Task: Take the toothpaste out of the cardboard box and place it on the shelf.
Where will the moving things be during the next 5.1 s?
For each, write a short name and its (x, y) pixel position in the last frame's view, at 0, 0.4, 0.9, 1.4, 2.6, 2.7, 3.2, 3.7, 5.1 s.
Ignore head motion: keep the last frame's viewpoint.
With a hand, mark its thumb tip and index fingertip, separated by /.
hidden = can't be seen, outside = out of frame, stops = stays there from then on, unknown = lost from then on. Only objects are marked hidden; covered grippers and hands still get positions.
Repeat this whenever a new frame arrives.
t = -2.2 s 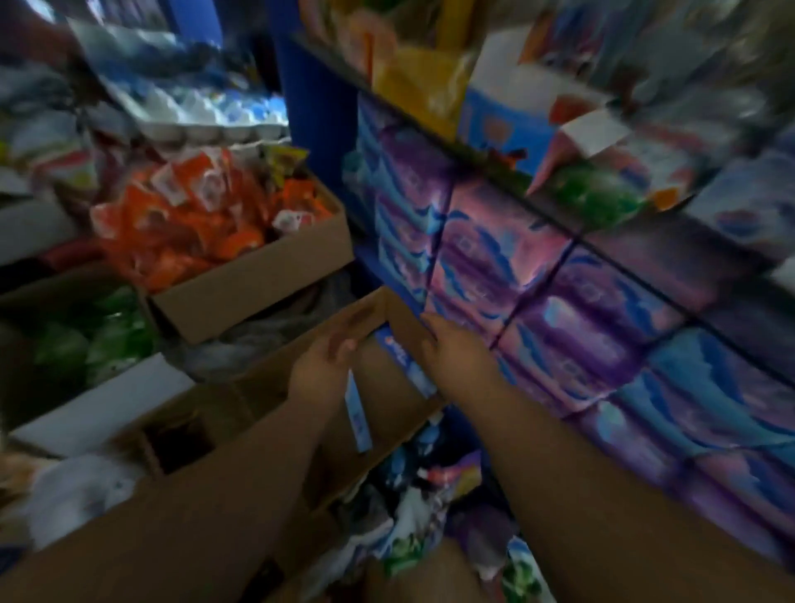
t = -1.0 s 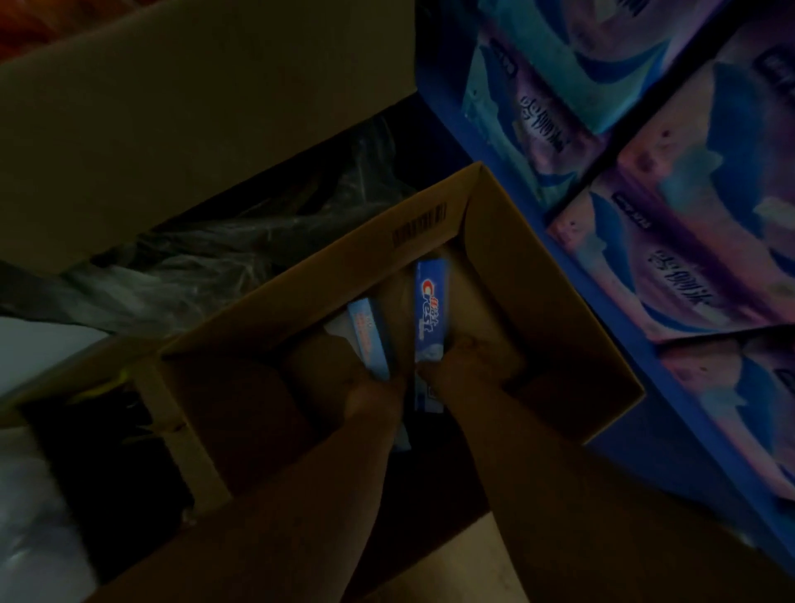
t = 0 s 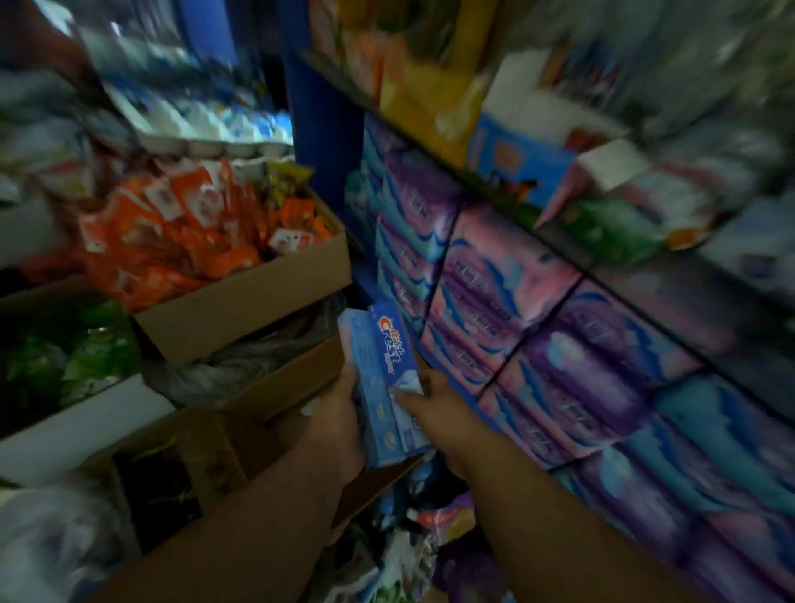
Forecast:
blue Crest toothpaste box: (370, 388) (593, 245) hidden hidden hidden hidden hidden hidden hidden
blue Crest toothpaste box: (400, 370) (703, 204) hidden hidden hidden hidden hidden hidden hidden
left hand: (360, 364)/(389, 375) (578, 231)/(603, 228) unknown
right hand: (390, 385)/(402, 374) (601, 329)/(639, 247) unknown

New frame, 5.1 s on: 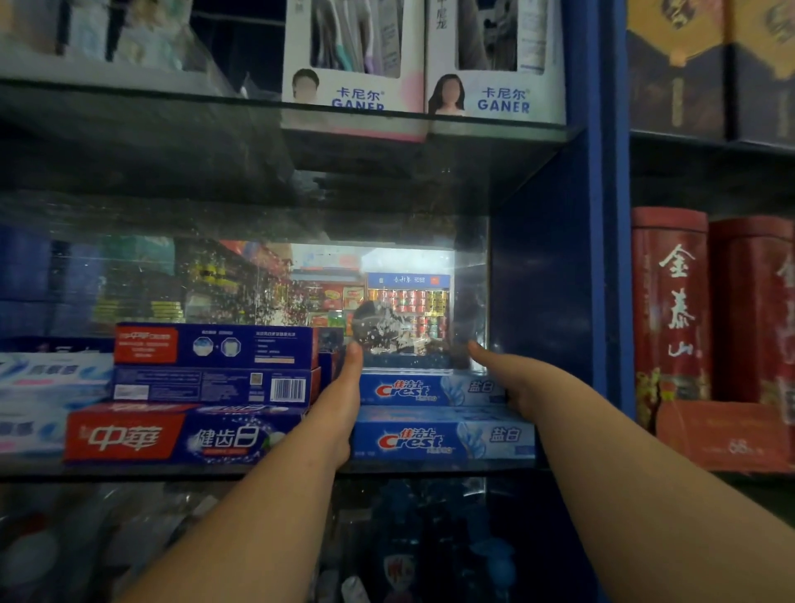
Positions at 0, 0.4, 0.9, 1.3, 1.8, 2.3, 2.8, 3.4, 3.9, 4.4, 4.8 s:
blue Crest toothpaste box: (442, 440) (442, 440) (442, 440) (442, 440) (438, 418) (433, 393) stops
left hand: (361, 342)/(386, 383) (362, 331)/(381, 375) (363, 322)/(373, 378) (381, 325)/(378, 389) (365, 393)/(368, 368) (374, 404)/(367, 386) (383, 419)/(381, 395) (387, 417)/(378, 400) (390, 419)/(379, 401) (389, 419)/(379, 397) (393, 417)/(370, 388)
right hand: (452, 337)/(479, 372) (452, 337)/(485, 365) (470, 342)/(476, 378) (463, 344)/(502, 374) (522, 416)/(510, 391) (497, 409)/(508, 362) (491, 411)/(496, 393) (490, 412)/(493, 390) (485, 416)/(491, 393) (486, 416)/(493, 391) (487, 415)/(497, 392)

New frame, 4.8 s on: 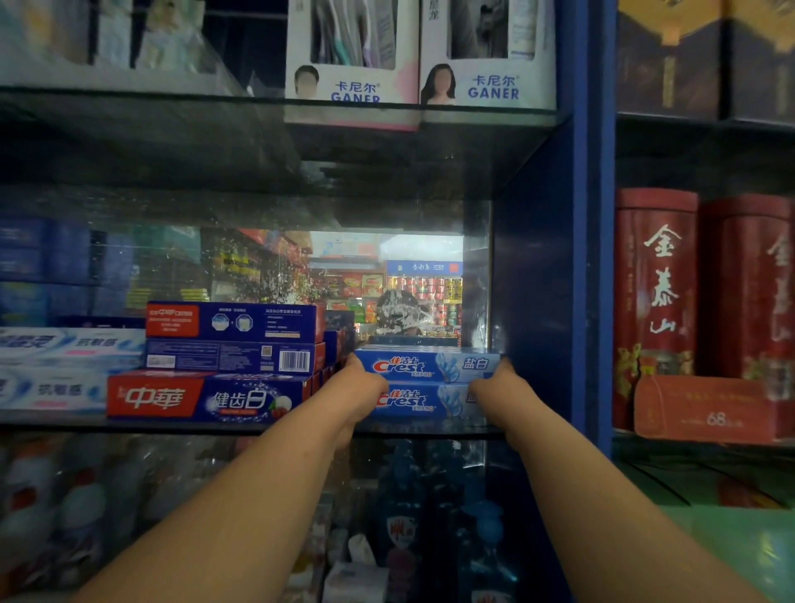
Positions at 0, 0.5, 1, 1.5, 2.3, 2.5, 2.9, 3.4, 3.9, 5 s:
red and blue Zhonghua toothpaste box: (231, 321) (231, 321) (231, 321) (227, 320) (221, 337) (223, 349) (209, 281) (188, 264) (210, 264) (198, 276)
left hand: (389, 387)/(371, 362) (378, 365)/(354, 321) (232, 359)/(229, 323) (146, 312)/(150, 306) (141, 338)/(134, 303) (146, 363)/(128, 301) (129, 280)/(121, 255) (126, 279)/(124, 280) (152, 277)/(152, 274) (135, 286)/(136, 283)
right hand: (477, 387)/(490, 367) (408, 362)/(423, 319) (277, 373)/(276, 342) (277, 320)/(306, 285) (263, 349)/(310, 305) (267, 369)/(306, 319) (262, 303)/(293, 252) (248, 325)/(276, 322) (225, 347)/(249, 335) (225, 350)/(244, 329)

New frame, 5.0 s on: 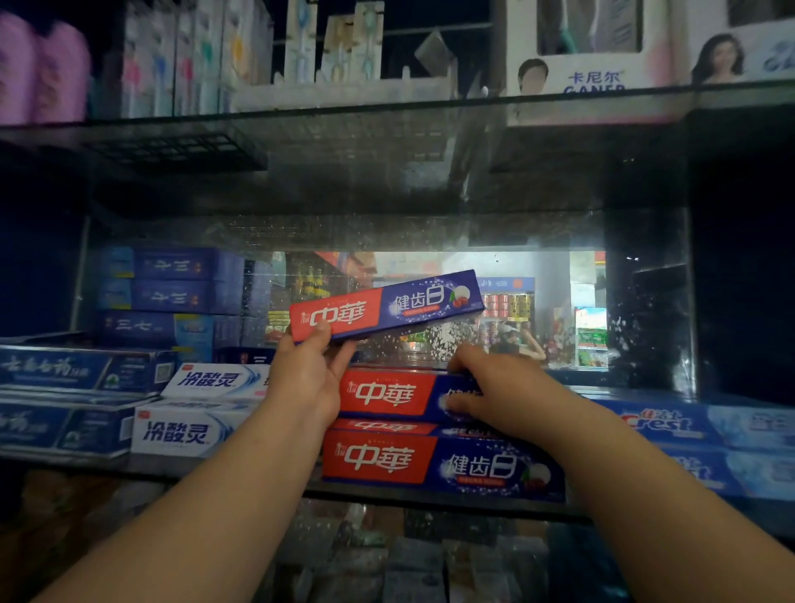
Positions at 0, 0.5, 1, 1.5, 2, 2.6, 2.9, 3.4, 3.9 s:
red and blue Zhonghua toothpaste box: (386, 307) (376, 292) (433, 302) (437, 348) stops
red and blue Zhonghua toothpaste box: (441, 464) (441, 464) (441, 464) (441, 464) (441, 464) (441, 464) (441, 464) (445, 449) (443, 397)
left hand: (331, 321)/(323, 316) (319, 311)/(312, 305) (369, 307)/(366, 302) (370, 334)/(356, 326) (371, 335)/(345, 314) (369, 341)/(359, 331) (357, 375)/(348, 359) (344, 435)/(322, 388) (355, 387)/(331, 348)
right hand: (440, 397)/(450, 369) (441, 386)/(442, 365) (510, 301)/(520, 292) (494, 344)/(504, 347) (503, 348)/(504, 363) (514, 350)/(532, 348) (515, 378)/(557, 362) (512, 449)/(558, 439) (516, 390)/(541, 388)

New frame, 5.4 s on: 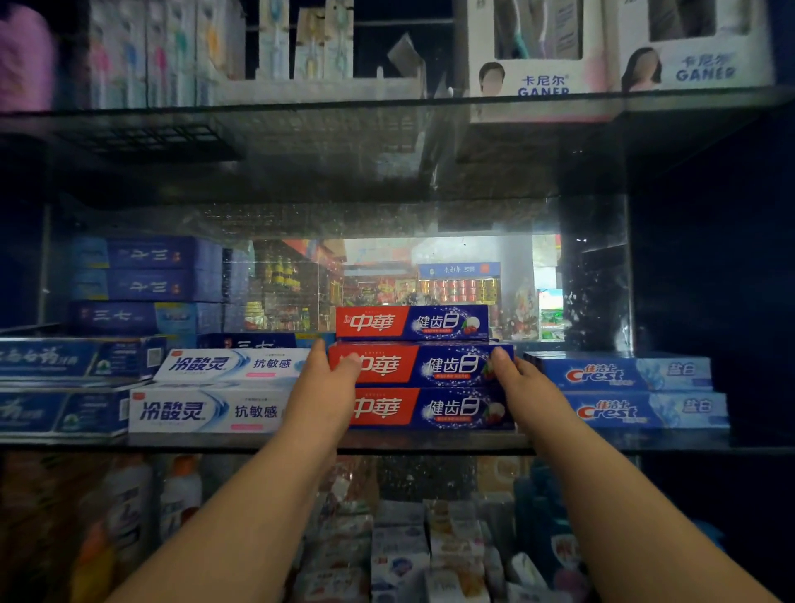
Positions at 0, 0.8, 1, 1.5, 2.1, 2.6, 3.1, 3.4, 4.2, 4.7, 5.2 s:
white Lengsuanling toothpaste box: (236, 364) (236, 364) (236, 364) (236, 364) (236, 364) (236, 364) (236, 364) (213, 386) (256, 357) stops
left hand: (353, 349)/(350, 342) (371, 343)/(373, 360) (366, 339)/(380, 366) (364, 338)/(376, 364) (344, 361)/(316, 327) (190, 380)/(184, 346) (176, 411)/(177, 369) (156, 417)/(164, 371) (227, 393)/(223, 366) stops
right hand: (497, 345)/(496, 359) (495, 347)/(487, 373) (503, 330)/(481, 369) (506, 334)/(485, 367) (494, 356)/(512, 343) (256, 397)/(253, 339) (244, 416)/(252, 381) (225, 395)/(246, 367) (268, 347)/(278, 344) (287, 349)/(269, 344) (281, 354)/(277, 340)

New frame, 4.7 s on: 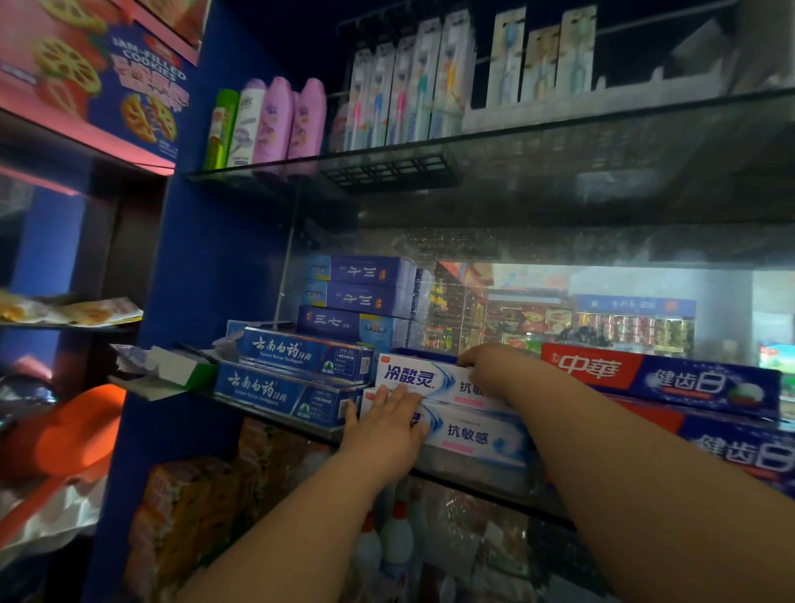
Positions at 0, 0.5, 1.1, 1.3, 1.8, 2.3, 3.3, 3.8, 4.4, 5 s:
left hand: (423, 417)/(421, 389) (424, 418)/(421, 388) (419, 420)/(407, 393) (419, 421)/(409, 392) (422, 395)/(387, 372) (429, 394)/(392, 387) (273, 410)/(257, 385) (278, 393)/(244, 383) (533, 370)/(514, 367) (592, 309)/(594, 346)
right hand: (484, 379)/(462, 371) (477, 384)/(469, 367) (451, 447)/(470, 412) (454, 443)/(479, 410) (459, 405)/(535, 387) (460, 412)/(517, 387) (289, 436)/(339, 379) (297, 433)/(347, 381) (725, 462)/(780, 396) outside

